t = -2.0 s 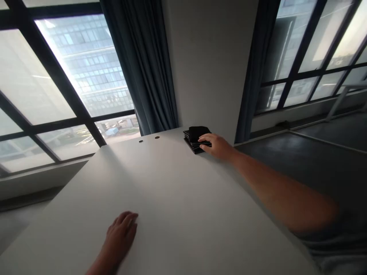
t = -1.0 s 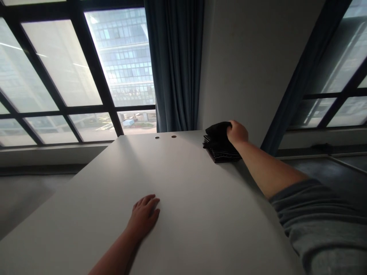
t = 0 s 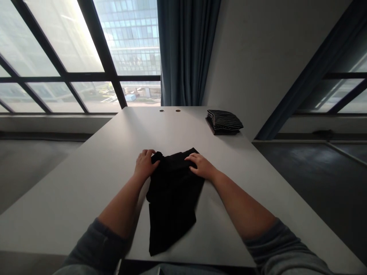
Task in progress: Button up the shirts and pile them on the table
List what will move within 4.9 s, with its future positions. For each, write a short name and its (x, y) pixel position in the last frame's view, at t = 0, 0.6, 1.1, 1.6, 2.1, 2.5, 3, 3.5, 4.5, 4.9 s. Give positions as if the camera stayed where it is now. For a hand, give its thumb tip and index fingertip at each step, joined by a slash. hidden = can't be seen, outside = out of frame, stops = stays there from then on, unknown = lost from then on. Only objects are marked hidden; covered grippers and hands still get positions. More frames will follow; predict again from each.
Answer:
left hand: (157, 161)/(154, 153) (148, 155)/(145, 152) (165, 170)/(162, 162) (167, 168)/(164, 175) (169, 161)/(169, 160) (171, 163)/(171, 160) (170, 164)/(170, 160) (172, 163)/(173, 160) (171, 165)/(173, 163) (171, 162)/(171, 164)
right hand: (191, 166)/(186, 160) (195, 141)/(195, 136) (184, 157)/(183, 152) (175, 169)/(179, 167) (173, 164)/(171, 161) (175, 162)/(173, 161) (175, 163)/(177, 162) (174, 162)/(175, 160) (176, 163)/(176, 163) (174, 163)/(175, 164)

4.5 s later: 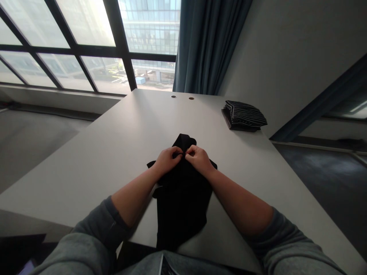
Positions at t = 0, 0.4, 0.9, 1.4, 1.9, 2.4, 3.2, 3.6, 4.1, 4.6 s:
left hand: (181, 156)/(183, 154) (182, 153)/(181, 155) (180, 150)/(178, 154) (181, 151)/(179, 155) (179, 151)/(179, 154) (180, 152)/(178, 154) (182, 153)/(179, 147) (182, 159)/(184, 155) (181, 156)/(181, 153) (180, 159)/(182, 157)
right hand: (187, 155)/(187, 155) (184, 155)/(185, 155) (183, 154)/(182, 151) (183, 154)/(183, 151) (182, 154)/(183, 152) (182, 155)/(180, 156) (188, 149)/(190, 150) (187, 146)/(189, 147) (184, 155)/(183, 154) (186, 157)/(186, 158)

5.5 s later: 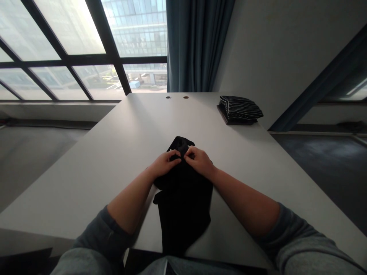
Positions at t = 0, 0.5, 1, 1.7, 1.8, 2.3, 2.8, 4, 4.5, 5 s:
plain black shirt: (183, 194) (183, 195) (183, 195) (183, 195) (182, 195) (182, 193) (182, 194) (162, 175) (134, 155) (122, 133)
left hand: (180, 160)/(180, 159) (179, 156)/(180, 156) (179, 156)/(179, 159) (179, 153)/(177, 154) (180, 156)/(177, 151) (184, 161)/(182, 159) (180, 155)/(178, 157) (129, 135)/(127, 136) (156, 163)/(150, 154) (143, 134)/(134, 129)
right hand: (185, 157)/(186, 158) (185, 158)/(187, 160) (184, 158)/(185, 159) (183, 157)/(184, 159) (184, 153)/(185, 155) (186, 149)/(187, 150) (183, 155)/(183, 157) (189, 149)/(185, 152) unknown

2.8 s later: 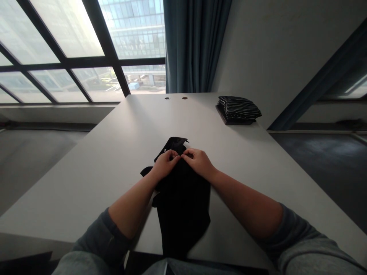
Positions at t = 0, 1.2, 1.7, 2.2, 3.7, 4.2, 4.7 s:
plain black shirt: (181, 195) (161, 176) (133, 157) (121, 135) (124, 130) stops
black shirt with white stripes: (240, 107) (240, 107) (240, 107) (240, 107) (194, 167) (190, 189) (188, 188)
left hand: (179, 156)/(177, 158) (128, 137)/(127, 137) (155, 165)/(150, 155) (143, 135)/(134, 131) (171, 143)/(171, 139) (175, 158)/(182, 155) (188, 144)/(185, 139)
right hand: (182, 155)/(183, 158) (187, 150)/(184, 153) unknown

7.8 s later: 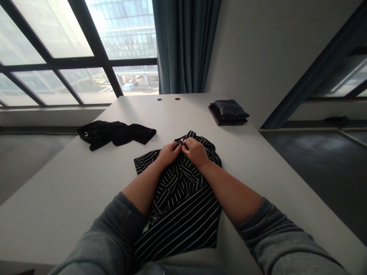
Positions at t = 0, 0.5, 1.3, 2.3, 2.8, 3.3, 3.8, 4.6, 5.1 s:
left hand: (181, 146)/(180, 150) (178, 146)/(182, 145) (178, 147)/(183, 147) (173, 145)/(176, 139) (184, 151)/(183, 148) (181, 150)/(180, 149) stops
right hand: (184, 146)/(182, 145) (183, 146)/(182, 146) (180, 147)/(184, 147) (190, 137)/(191, 138) (189, 136)/(191, 137) (187, 138)/(191, 138) (186, 141)/(189, 139) (184, 150)/(185, 151) (184, 151)/(185, 152)

